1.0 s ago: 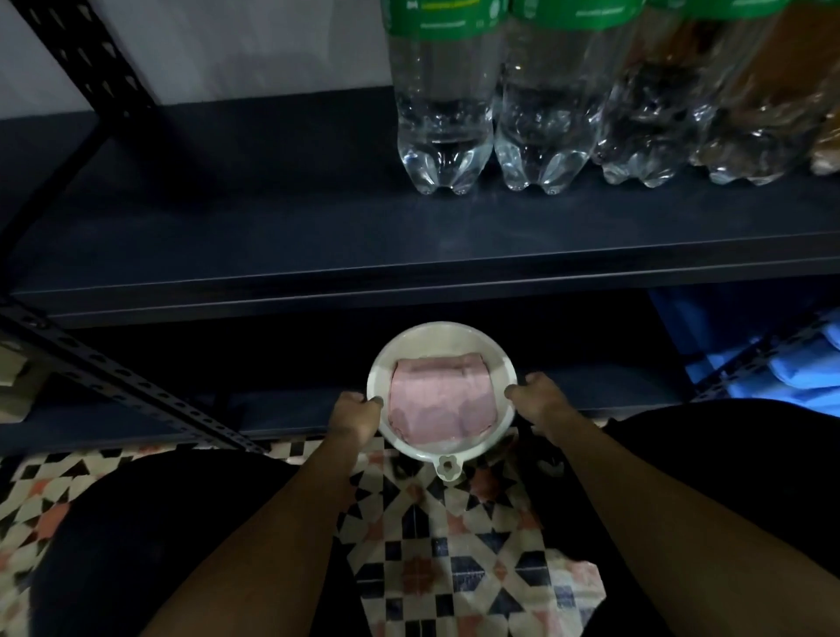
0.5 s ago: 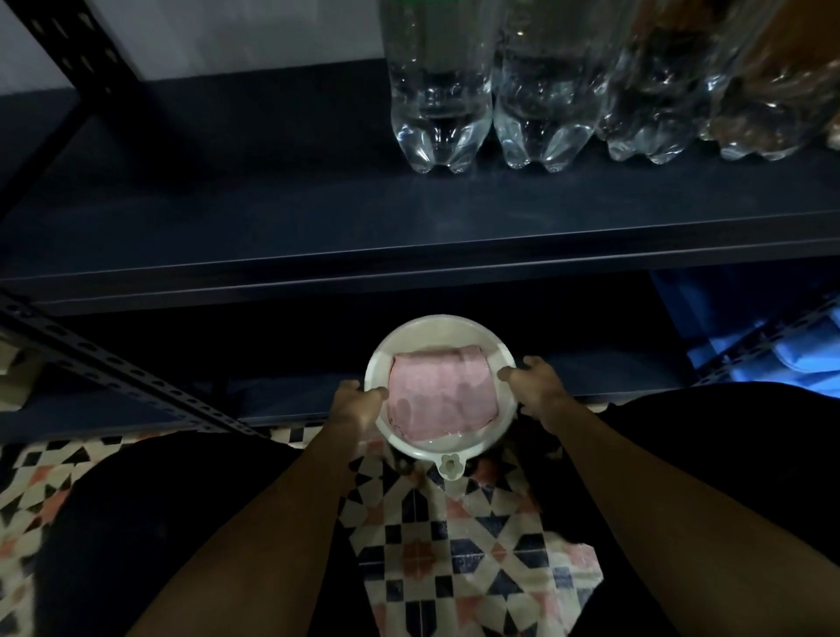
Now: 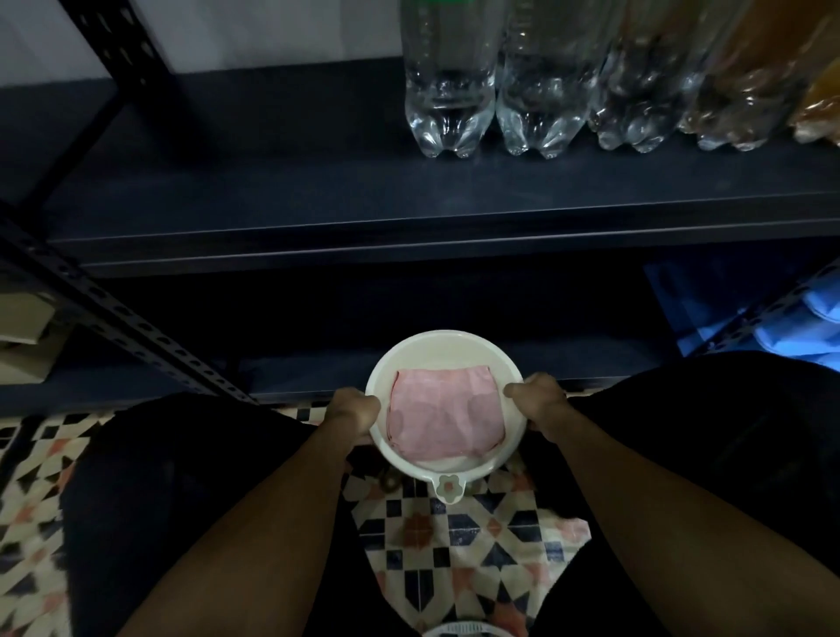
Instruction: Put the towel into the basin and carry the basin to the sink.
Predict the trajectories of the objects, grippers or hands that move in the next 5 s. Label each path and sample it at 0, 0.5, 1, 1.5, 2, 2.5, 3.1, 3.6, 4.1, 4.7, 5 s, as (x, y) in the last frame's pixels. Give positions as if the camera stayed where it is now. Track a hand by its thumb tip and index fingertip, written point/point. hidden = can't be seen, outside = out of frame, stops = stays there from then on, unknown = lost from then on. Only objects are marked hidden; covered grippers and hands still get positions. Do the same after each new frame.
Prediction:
white plastic basin: (445, 405) (436, 432) (415, 436) (463, 399) outside hidden hidden hidden hidden hidden hidden
folded pink towel: (445, 412) (436, 447) (417, 446) (465, 403) outside hidden hidden hidden hidden hidden hidden
left hand: (371, 410)/(375, 410) (344, 401)/(343, 423) (323, 415)/(317, 449) (370, 378)/(357, 409) outside unknown
right hand: (505, 391)/(515, 392) (517, 404)/(530, 403) (492, 389)/(502, 395) (547, 354)/(565, 380) outside unknown

